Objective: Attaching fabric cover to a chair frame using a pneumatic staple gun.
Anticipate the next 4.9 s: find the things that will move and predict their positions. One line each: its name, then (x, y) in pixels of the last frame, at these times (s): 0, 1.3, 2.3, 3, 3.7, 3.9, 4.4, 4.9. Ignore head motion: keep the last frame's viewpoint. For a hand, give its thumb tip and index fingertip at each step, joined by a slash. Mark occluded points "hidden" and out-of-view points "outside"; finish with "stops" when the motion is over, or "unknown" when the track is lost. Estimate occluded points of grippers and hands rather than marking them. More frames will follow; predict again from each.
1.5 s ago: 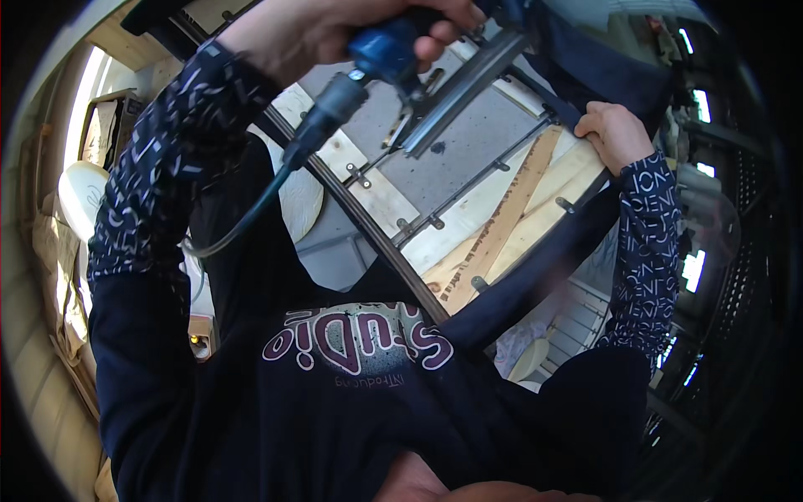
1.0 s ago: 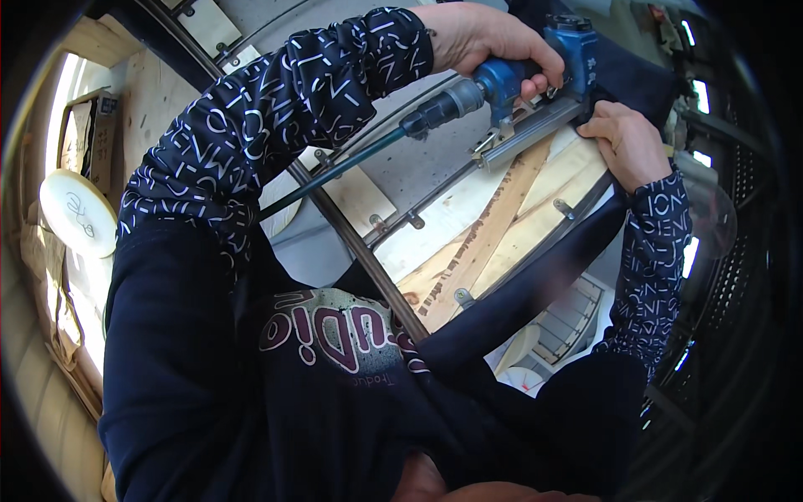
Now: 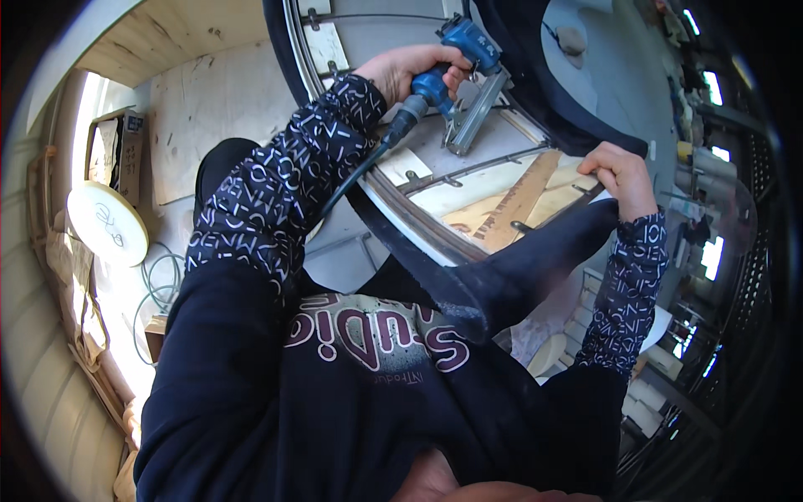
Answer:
blue pneumatic staple gun: (462, 75) (106, 321) (161, 348) hidden hidden hidden hidden (336, 430)
chair frame with black fabric cover: (439, 138) (462, 154) (475, 142) (549, 128) (512, 93) (490, 106) (553, 141) (414, 61)
left hand: (471, 64)/(472, 75) (127, 351)/(123, 350) (148, 336)/(137, 334) (533, 198)/(578, 168) (568, 176)/(631, 169) (544, 192)/(610, 171) (492, 236)/(492, 237) (148, 129)/(168, 171)
right hand: (599, 168)/(589, 167) (513, 265)/(522, 263) (502, 262)/(508, 254) (460, 272)/(463, 266) (539, 99)/(515, 74) (516, 84)/(501, 66) (582, 137)/(564, 100) outside

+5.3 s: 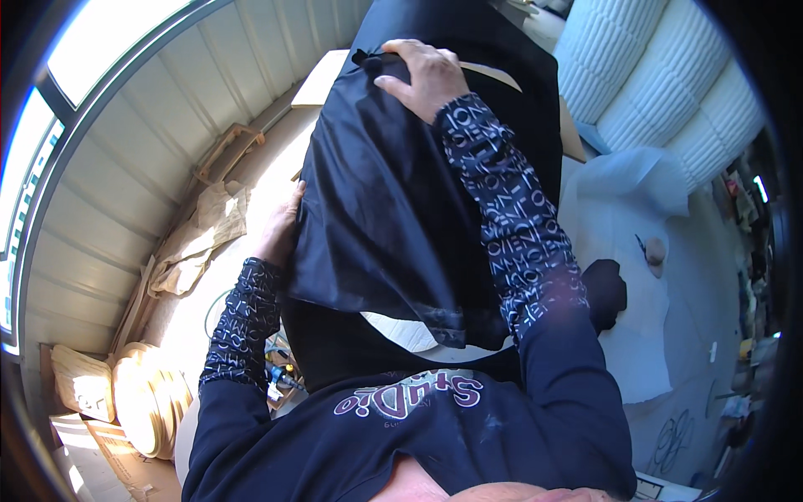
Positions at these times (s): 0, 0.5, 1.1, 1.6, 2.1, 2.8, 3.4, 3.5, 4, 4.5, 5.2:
chair frame with black fabric cover: (414, 163) (455, 195) (434, 197) (440, 213) (437, 215) (452, 211) (448, 211) (444, 215) (447, 223) (450, 220) (446, 213)
left hand: (298, 190)/(308, 190) (344, 226)/(357, 239) (345, 247)/(340, 247) (346, 240)/(351, 241) (346, 230)/(346, 235) (429, 219)/(431, 216) (483, 210)/(473, 212) (486, 212)/(476, 213) (515, 198)/(506, 204) (497, 207)/(488, 208) (489, 225)/(488, 218)
right hand: (383, 76)/(391, 45) (573, 231)/(572, 235) (525, 224)/(536, 227) (516, 223)/(529, 231) (520, 217)/(525, 222) (529, 197)/(536, 204) (522, 199)/(531, 201) (521, 201)/(531, 204) (509, 250)/(507, 266) (481, 304)/(477, 311) (464, 313)/(467, 312)

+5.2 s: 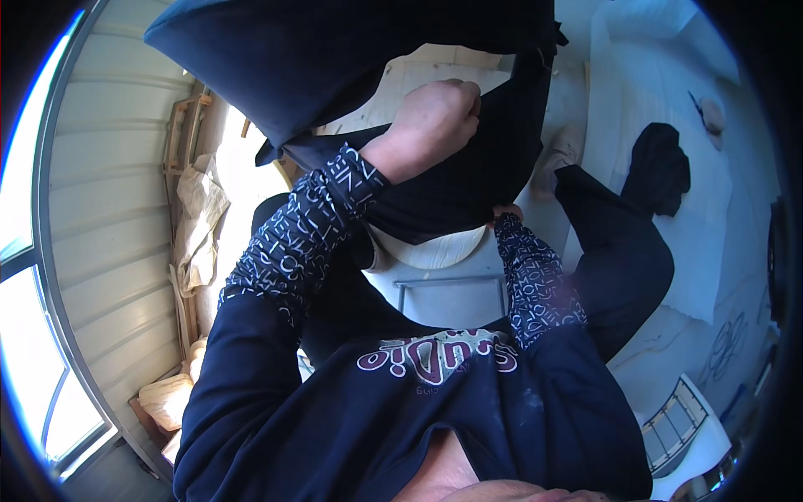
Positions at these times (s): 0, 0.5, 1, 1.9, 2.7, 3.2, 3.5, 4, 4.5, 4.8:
chair frame with black fabric cover: (414, 94) (412, 83) (417, 101) (353, 130) (329, 121) (328, 140) (349, 120) (352, 124) (339, 135) (347, 123)
left hand: (466, 121)/(461, 109) (475, 108)/(503, 78) (446, 191)/(475, 179) (393, 239)/(392, 237) (362, 197)/(356, 210) (360, 211)/(355, 224) (351, 181)/(357, 191) (344, 188)/(344, 187) (362, 213)/(357, 213) (353, 218)/(357, 218)
right hand: (485, 205)/(490, 201) (495, 201)/(498, 206) (500, 200)/(495, 207) (360, 143)/(367, 127) (312, 150)/(325, 135) (307, 156)/(315, 147) (326, 151)/(333, 135) (323, 144)/(330, 124) (294, 156)/(303, 131) (299, 157)/(308, 134)

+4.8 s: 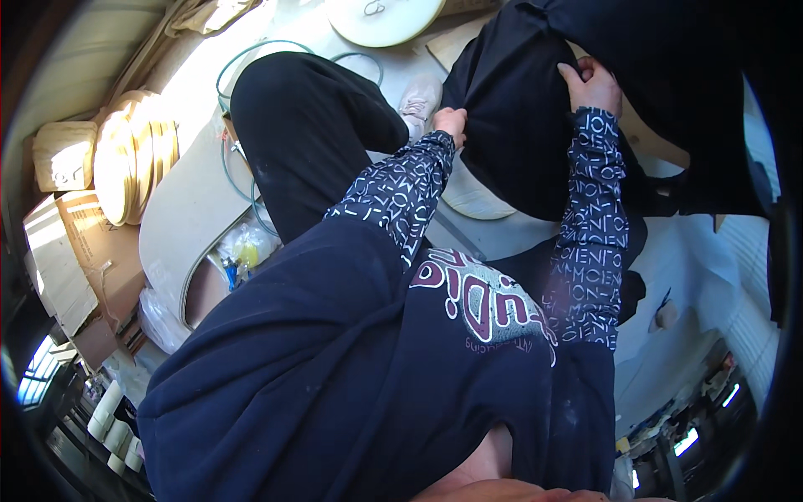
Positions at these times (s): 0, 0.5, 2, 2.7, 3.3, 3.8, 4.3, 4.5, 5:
chair frame with black fabric cover: (583, 88) (586, 79) (595, 110) (588, 96) (590, 89) (588, 79) (600, 108) (583, 100) (574, 76)
left hand: (461, 113)/(461, 116) (477, 107)/(467, 100) (468, 92)/(461, 92) (465, 91)/(460, 90) (467, 91)/(461, 93) (460, 82)/(456, 85) (478, 109)/(480, 126) (487, 133)/(480, 142) (458, 145)/(452, 143)
right hand: (557, 63)/(576, 64) (556, 67)/(573, 68) (522, 82)/(542, 52) (591, 104)/(607, 93) (580, 91)/(589, 92) (568, 77)/(574, 77) (581, 96)/(593, 85) (575, 77)/(587, 64) (559, 83)/(582, 57)

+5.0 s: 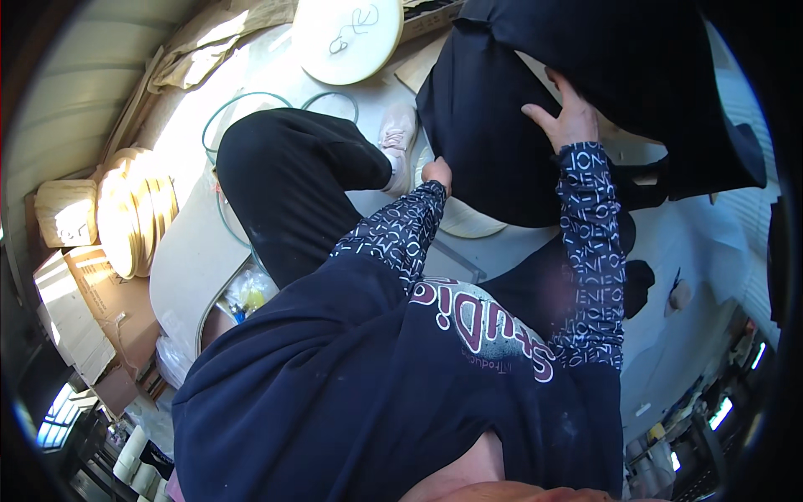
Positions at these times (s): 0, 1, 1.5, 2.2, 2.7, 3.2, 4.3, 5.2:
chair frame with black fabric cover: (552, 88) (580, 131) (563, 145) (562, 130) (567, 125) (550, 110) (562, 138) (577, 134)
left hand: (447, 170)/(442, 168) (449, 182)/(449, 182) (445, 170)/(447, 169) (427, 169)/(426, 165) (432, 174)/(431, 170) (438, 148)/(449, 150) (457, 183)/(452, 183) (567, 210)/(588, 210)
right hand: (530, 103)/(552, 71) (500, 114)/(529, 71) (600, 173)/(607, 164) (655, 200)/(649, 196) (640, 210)/(651, 198) (493, 196)/(492, 202) (473, 198)/(473, 205) (479, 212)/(483, 215)

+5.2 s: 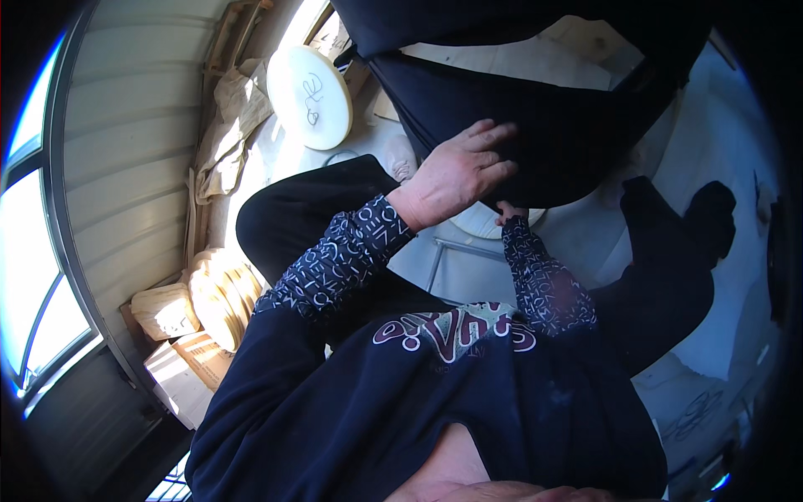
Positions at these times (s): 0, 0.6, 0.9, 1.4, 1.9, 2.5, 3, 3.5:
chair frame with black fabric cover: (514, 75) (517, 66) (512, 65) (518, 67) (554, 80) (504, 32) (516, 35) (507, 33)
left hand: (498, 168)/(517, 154) (548, 110)/(540, 63) (605, 128)/(599, 81) (652, 120)/(656, 89) (684, 141)/(696, 114) (649, 115)/(663, 90) (650, 121)/(666, 85) (670, 103)/(672, 88)
right hand: (494, 202)/(505, 202) (499, 200)/(510, 202) (493, 196)/(499, 198) (519, 198)/(515, 198) (618, 200)/(616, 196) (599, 159)/(591, 156) (597, 158)/(599, 163) (591, 158)/(591, 169)

